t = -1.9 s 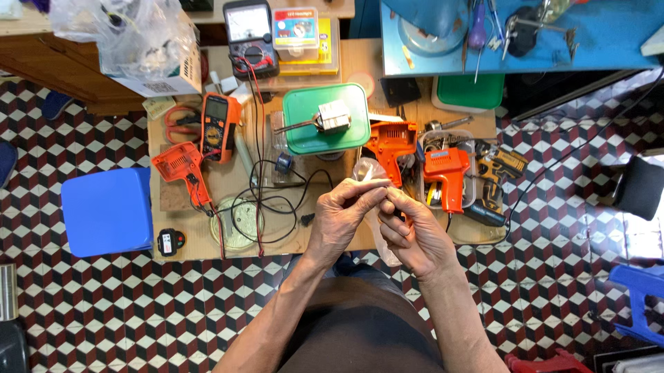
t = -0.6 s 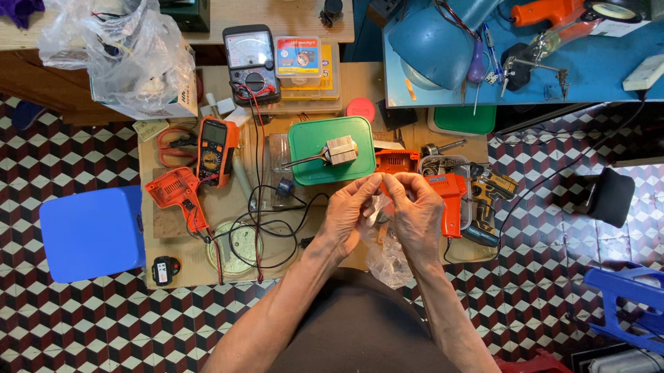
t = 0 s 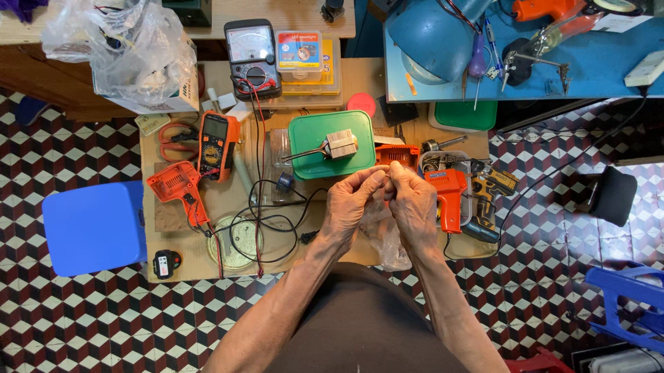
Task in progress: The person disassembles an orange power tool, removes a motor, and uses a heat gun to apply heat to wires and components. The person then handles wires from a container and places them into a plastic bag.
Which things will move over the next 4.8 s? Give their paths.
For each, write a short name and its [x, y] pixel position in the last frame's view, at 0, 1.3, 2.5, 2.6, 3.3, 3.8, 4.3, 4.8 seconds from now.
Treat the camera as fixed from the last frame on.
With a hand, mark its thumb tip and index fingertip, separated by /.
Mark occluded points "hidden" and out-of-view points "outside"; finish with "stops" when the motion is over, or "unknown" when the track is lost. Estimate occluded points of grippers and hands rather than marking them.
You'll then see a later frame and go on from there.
small clear plastic bag of parts: [386, 233] [397, 214] [399, 233] [396, 227] [388, 239] stops
left hand: [377, 177]/[387, 172] [369, 174]/[379, 171] [404, 159]/[400, 145] [398, 161]/[383, 140] [441, 94]/[419, 72] [446, 79]/[417, 28] [444, 70]/[421, 22] [433, 71]/[422, 35]
right hand: [397, 163]/[386, 186] [378, 190]/[382, 187] [434, 156]/[431, 153] [451, 121]/[452, 120] [460, 80]/[464, 78] [460, 70]/[463, 68] [456, 70]/[459, 69] [466, 75]/[465, 70]

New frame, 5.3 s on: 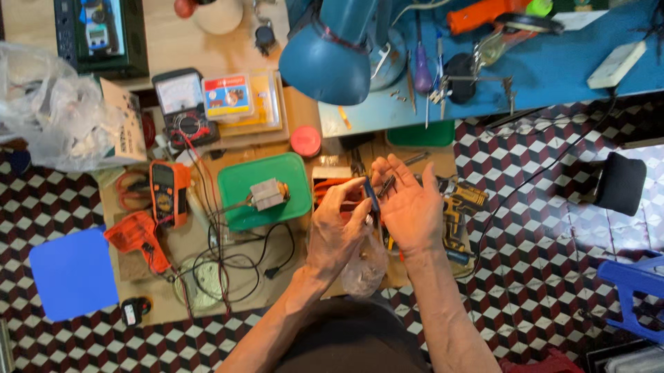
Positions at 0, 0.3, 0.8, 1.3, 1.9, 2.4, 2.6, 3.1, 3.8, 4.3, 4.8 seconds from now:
small clear plastic bag of parts: [364, 267] [364, 267] [364, 267] [355, 249] [330, 276] [330, 269] [327, 272] [322, 281] [325, 280] stops
left hand: [369, 208]/[361, 183] [359, 242]/[354, 229] [327, 284]/[326, 270] [348, 258]/[342, 258] [298, 309]/[280, 285] [280, 270]/[279, 264] [275, 280]/[274, 274] [275, 288]/[273, 279] stops
right hand: [432, 167]/[391, 162] [416, 211]/[371, 200] [420, 274]/[420, 260] [375, 277]/[369, 265] [317, 293]/[309, 277] [332, 268]/[331, 261] [319, 284]/[312, 269] [326, 282]/[327, 272] [324, 269]/[328, 262] [323, 271]/[323, 267] [329, 275]/[326, 266]

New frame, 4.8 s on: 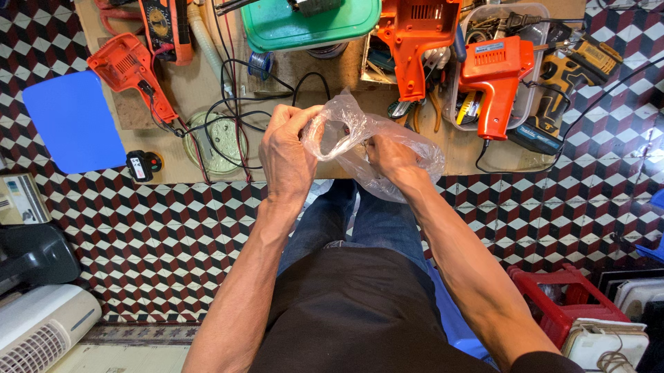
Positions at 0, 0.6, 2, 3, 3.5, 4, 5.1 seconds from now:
small clear plastic bag of parts: [371, 145] [373, 149] [358, 138] [357, 138] [352, 136] [354, 139] [370, 110]
left hand: [324, 124]/[322, 107] [330, 132]/[327, 116] [314, 113]/[313, 94] [310, 117]/[305, 107] [299, 119]/[297, 106] [311, 115]/[306, 98] [364, 122]/[356, 116]
right hand: [371, 147]/[368, 138] [387, 164]/[382, 158] [379, 151]/[369, 148] [346, 180]/[339, 169] [346, 179]/[340, 166] [352, 176]/[350, 169] [362, 149]/[360, 127]

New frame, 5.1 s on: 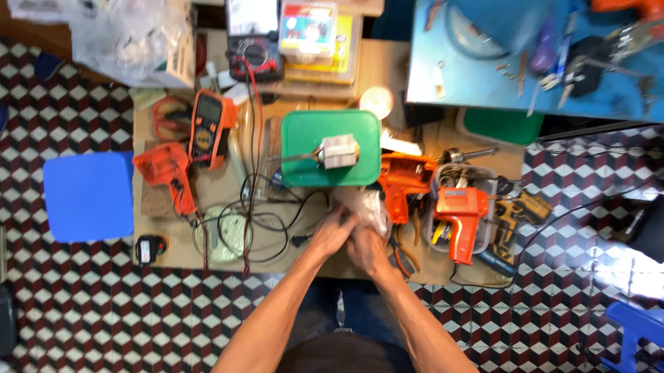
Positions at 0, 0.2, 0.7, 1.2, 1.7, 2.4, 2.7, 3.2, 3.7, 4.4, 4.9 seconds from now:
small clear plastic bag of parts: [363, 207] [368, 238] [548, 180] [426, 121] [451, 108] stops
orange casing half with switch and power cord: [168, 172] [168, 172] [168, 172] [168, 172] [168, 172] [168, 172] [177, 158] [173, 157] [113, 159] [264, 121] [319, 115]
short black heat-shrink tubing pieces: hidden hidden hidden hidden hidden [241, 227] [259, 239] [254, 247] [241, 244] hidden hidden
left hand: [357, 216]/[349, 207] [373, 240]/[374, 217] [514, 217]/[528, 192] [374, 277]/[365, 246] [335, 248]/[332, 219] [170, 195]/[174, 193] [190, 171]/[188, 174] [191, 170]/[196, 175] [136, 180]/[158, 169] [279, 150]/[298, 140] [339, 138]/[342, 117]
right hand: [352, 238]/[353, 219] [359, 263]/[357, 247] [535, 164]/[532, 143] [428, 134]/[433, 117] [511, 129]/[506, 135] [239, 205]/[238, 204] [254, 215]/[254, 212] [251, 228]/[253, 224] [241, 222]/[239, 226] [323, 215]/[318, 219] [382, 194]/[370, 199]

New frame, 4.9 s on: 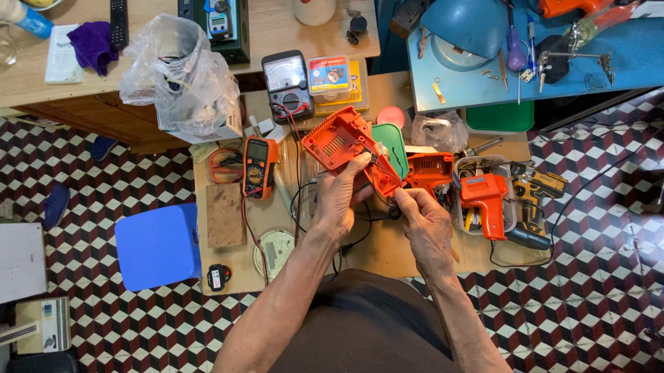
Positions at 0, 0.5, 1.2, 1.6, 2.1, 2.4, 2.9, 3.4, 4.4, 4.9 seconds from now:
orange casing half with switch and power cord: [349, 146] [342, 141] [335, 140] [341, 137] [342, 141] [341, 141] [293, 156] [260, 159] [370, 140] [343, 139]
metal transformer (motor) with prongs: [382, 151] [382, 151] [382, 151] [382, 151] [382, 151] [382, 151] [382, 151] [369, 157] [400, 254] [394, 247]
short black heat-shrink tubing pieces: hidden [408, 208] [413, 207] [416, 207] [408, 204] [404, 204] [409, 192] hidden hidden hidden
left hand: [365, 158]/[363, 146] [358, 150]/[351, 135] [349, 152]/[344, 142] [356, 151]/[354, 144] [357, 154]/[358, 150] [355, 155]/[356, 152] [295, 169]/[299, 168] [265, 171]/[269, 174] [374, 154]/[371, 153] [352, 151]/[350, 151]
right hand: [401, 192]/[393, 199] [409, 187]/[384, 190] [397, 194]/[387, 190] [392, 193]/[395, 187] [387, 193]/[391, 189] [382, 192]/[385, 190] [391, 184]/[398, 169] [377, 167]/[366, 140] [400, 266]/[408, 244] [399, 257]/[401, 234]

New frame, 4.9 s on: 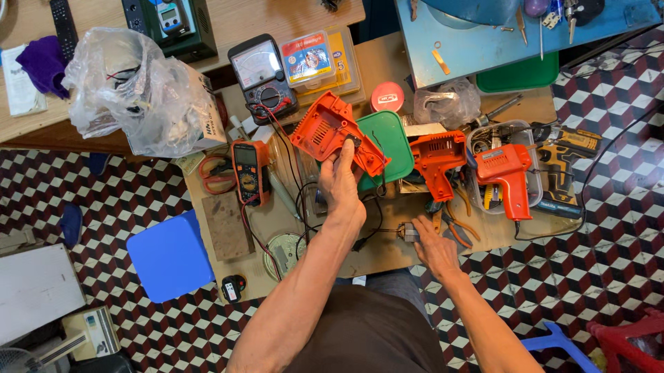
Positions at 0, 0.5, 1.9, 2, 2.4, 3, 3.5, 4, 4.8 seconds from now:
orange casing half with switch and power cord: [335, 132] [347, 140] [342, 144] [343, 142] [343, 140] [342, 141] [341, 140] [349, 143] [333, 154]
short black heat-shrink tubing pieces: hidden [435, 215] hidden hidden hidden hidden hidden hidden [464, 63]
left hand: [347, 145]/[346, 142] [357, 152]/[350, 149] [381, 168]/[387, 171] [380, 171]/[386, 174] [373, 172]/[380, 172] [375, 172]/[380, 172] [373, 172]/[377, 173] [382, 179]/[388, 183] [356, 189]/[357, 190]
right hand: [417, 244]/[416, 218] [413, 206]/[418, 199] [399, 181]/[395, 175] [403, 179]/[397, 174] [414, 186]/[403, 180] [401, 190]/[400, 179] [411, 193]/[408, 190] [488, 105]/[489, 88] [572, 178]/[569, 190]

